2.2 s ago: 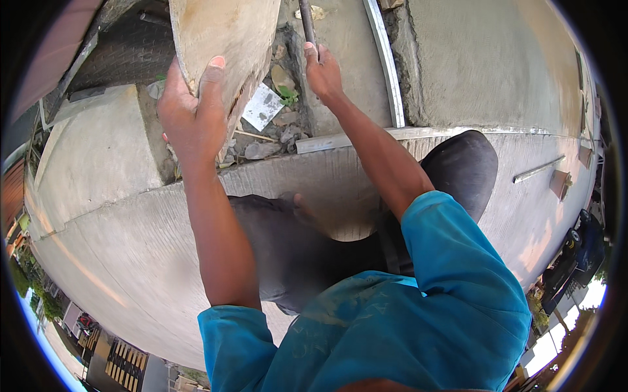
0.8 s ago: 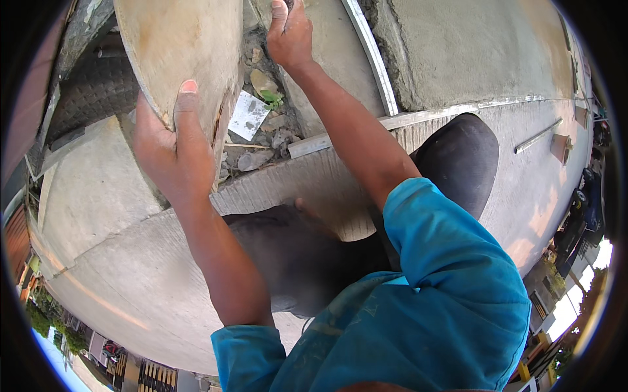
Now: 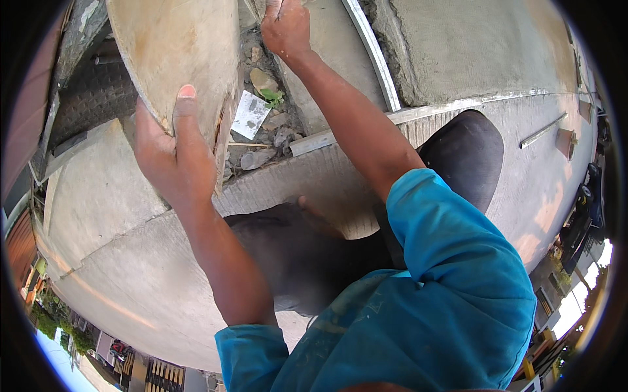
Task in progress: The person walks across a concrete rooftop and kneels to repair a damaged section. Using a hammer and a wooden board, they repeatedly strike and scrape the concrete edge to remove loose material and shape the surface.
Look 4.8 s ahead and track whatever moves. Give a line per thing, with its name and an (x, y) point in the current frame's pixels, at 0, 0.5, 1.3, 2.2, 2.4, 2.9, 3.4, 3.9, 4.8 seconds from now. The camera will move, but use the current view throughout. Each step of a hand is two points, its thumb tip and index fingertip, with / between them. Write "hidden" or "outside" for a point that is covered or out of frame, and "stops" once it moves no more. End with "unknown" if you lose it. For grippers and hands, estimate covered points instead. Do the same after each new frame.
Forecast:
wooden board: (185, 39) (192, 38) (199, 40) (204, 38) (208, 34) (209, 41) (205, 31) (218, 17) (204, 17)
claw hammer: (280, 4) (289, 9) (288, 15) (288, 15) (271, 21) (273, 21) (279, 4) (280, 10) (270, 32)
left hand: (183, 87)/(164, 78) (190, 87)/(172, 74) (195, 89)/(176, 72) (201, 88)/(181, 67) (203, 87)/(185, 67) (208, 92)/(192, 77) (203, 88)/(180, 74) (221, 80)/(194, 61) (215, 90)/(194, 73)
right hand: outside/(272, 4) (276, 10)/(277, 23) (270, 17)/(279, 23) (275, 24)/(282, 32) (273, 37)/(284, 48) (268, 31)/(274, 46) (272, 9)/(273, 23) (276, 29)/(284, 43) (271, 37)/(279, 54)

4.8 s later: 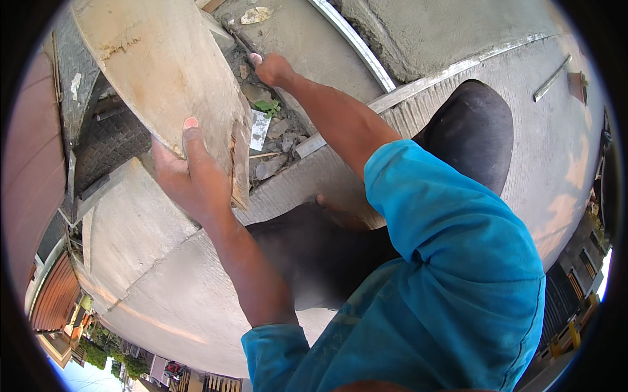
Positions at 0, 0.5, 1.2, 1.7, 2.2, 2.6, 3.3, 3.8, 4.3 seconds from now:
wooden board: (162, 64) (168, 70) (171, 77) (164, 66) (164, 64) (170, 59) (179, 73) (215, 63) (238, 72)
claw hammer: (245, 46) (244, 45) (249, 39) (245, 45) (232, 32) (237, 37) (244, 33) (302, 21) (372, 9)
left hand: (189, 120)/(171, 110) (186, 118)/(167, 112) (188, 118)/(168, 108) (190, 121)/(167, 112) (188, 120)/(169, 112) (193, 116)/(171, 107) (199, 122)/(179, 109) (227, 108)/(211, 94) (258, 105)/(243, 95)
right hand: (247, 51)/(262, 63) (248, 53)/(263, 65) (252, 57)/(266, 70) (246, 55)/(260, 69) (236, 41)/(253, 53) (240, 44)/(255, 55) (242, 41)/(254, 52) outside outside

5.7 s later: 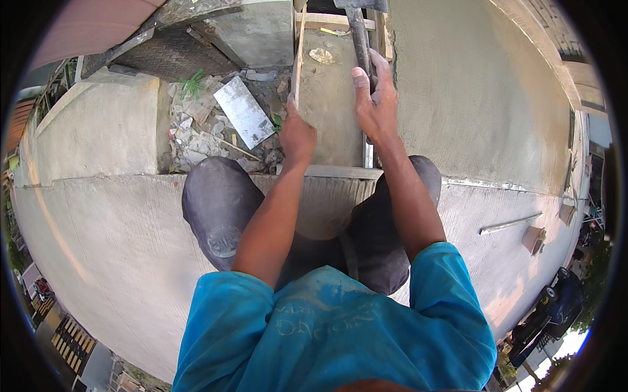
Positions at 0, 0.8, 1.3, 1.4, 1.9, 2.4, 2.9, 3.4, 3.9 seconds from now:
wooden board: (297, 69) (300, 76) (298, 74) (299, 76) (295, 75) (293, 75) (292, 86) (290, 101) (294, 100)
claw hammer: (361, 49) (356, 47) (331, 39) (362, 30) (361, 39) (329, 45) (335, 82) (348, 101) (327, 110)
left hand: (305, 126)/(288, 97) (312, 124)/(299, 98) (310, 124)/(298, 101) (310, 122)/(298, 101) (300, 122)/(289, 103) (297, 120)/(288, 103) (298, 118)/(287, 102) (303, 141)/(289, 134) (298, 142)/(295, 134)
right hand: (359, 72)/(372, 52) (352, 73)/(363, 60) (330, 61)/(345, 48) (346, 47)/(366, 27) (346, 59)/(364, 40) (321, 72)/(336, 47) (330, 95)/(338, 73) (334, 97)/(346, 71) (326, 130)/(332, 105)

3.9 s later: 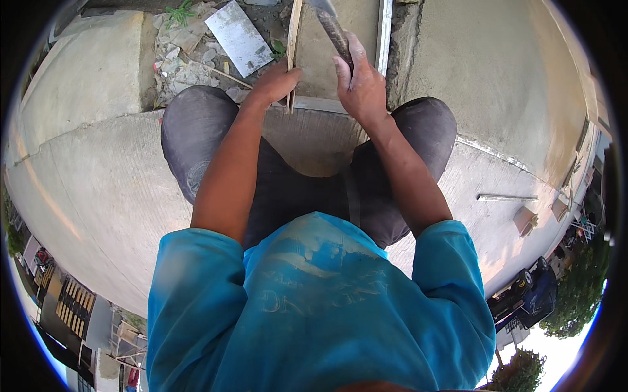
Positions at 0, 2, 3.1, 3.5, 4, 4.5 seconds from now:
wooden board: (294, 27) (293, 16) (294, 23) (290, 25) (291, 28) (292, 14)
claw hammer: (337, 37) outside (355, 41) (396, 59) (372, 54) (380, 54)
left hand: (297, 72)/(294, 64) (294, 76)/(291, 69) (301, 76)/(295, 73) (308, 70)/(285, 59) (305, 63)/(275, 42) (290, 64)/(275, 56)
right hand: (333, 59)/(344, 32) (338, 8)/outside (349, 50)/(352, 51) (389, 54)/(383, 56) (364, 55)/(367, 51) (371, 57)/(369, 58)

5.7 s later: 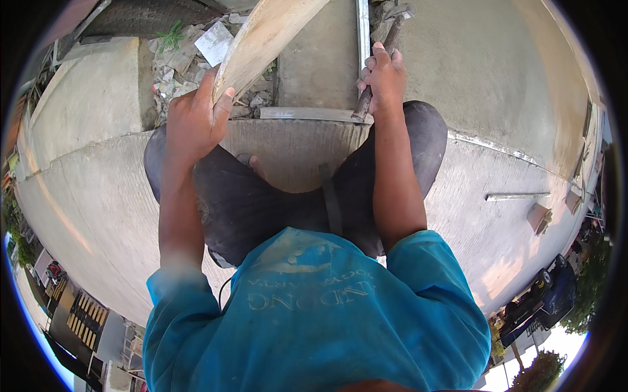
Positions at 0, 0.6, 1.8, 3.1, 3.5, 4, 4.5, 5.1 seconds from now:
wooden board: (267, 34) outside (304, 32) (343, 31) (338, 26) (361, 22) (353, 28) (360, 12)
claw hammer: (385, 54) (307, 87) (283, 70) (270, 61) (287, 90) (271, 77) (292, 86) (272, 73)
left hand: (228, 91)/(217, 70) (243, 48)/(238, 16) (311, 109)/(324, 102) (330, 108)/(349, 96) (323, 105)/(346, 90) (341, 94)/(359, 88) (333, 100)/(353, 91) (337, 90)/(346, 80)
right hand: (377, 47)/(374, 51) (291, 80)/(301, 61) (279, 72)/(275, 50) (270, 80)/(261, 53) (285, 99)/(283, 79) (269, 88)/(266, 66) (290, 105)/(289, 91) (270, 78)/(267, 55)

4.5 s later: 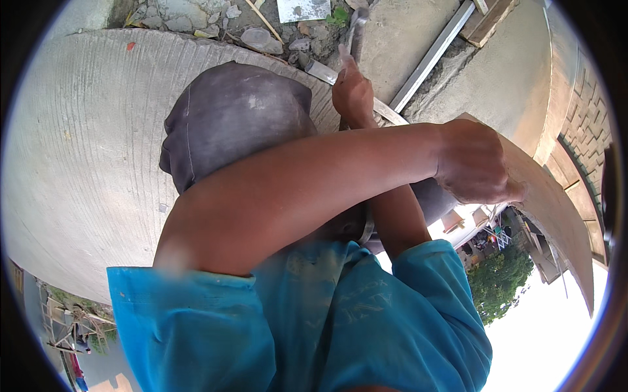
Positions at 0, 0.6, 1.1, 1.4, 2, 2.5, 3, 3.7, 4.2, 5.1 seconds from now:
wooden board: (548, 201) (552, 195) (547, 202) (538, 189) (537, 191) (528, 198) (524, 198) (526, 186) (517, 72) (450, 12)
claw hammer: (354, 54) (359, 35) outside outside (362, 1) (366, 12) (376, 5) (357, 21) (428, 150) (462, 108)
left hand: (503, 193)/(503, 184) (506, 186)/(505, 175) (498, 192)/(507, 182) (486, 180)/(494, 175) (492, 190)/(509, 180) (478, 189)/(500, 182) (478, 194)/(502, 187) (477, 182)/(506, 175) (472, 94)/(488, 67) (422, 68)/(423, 36)
right hand: (343, 74)/(342, 54) (354, 39)/(366, 14) (369, 4)/outside (340, 7)/outside (350, 11)/(347, 5) (355, 20)/(354, 10) (364, 12)/(359, 7) (348, 39)/(341, 31) (421, 152)/(426, 146) (459, 108)/(463, 103)

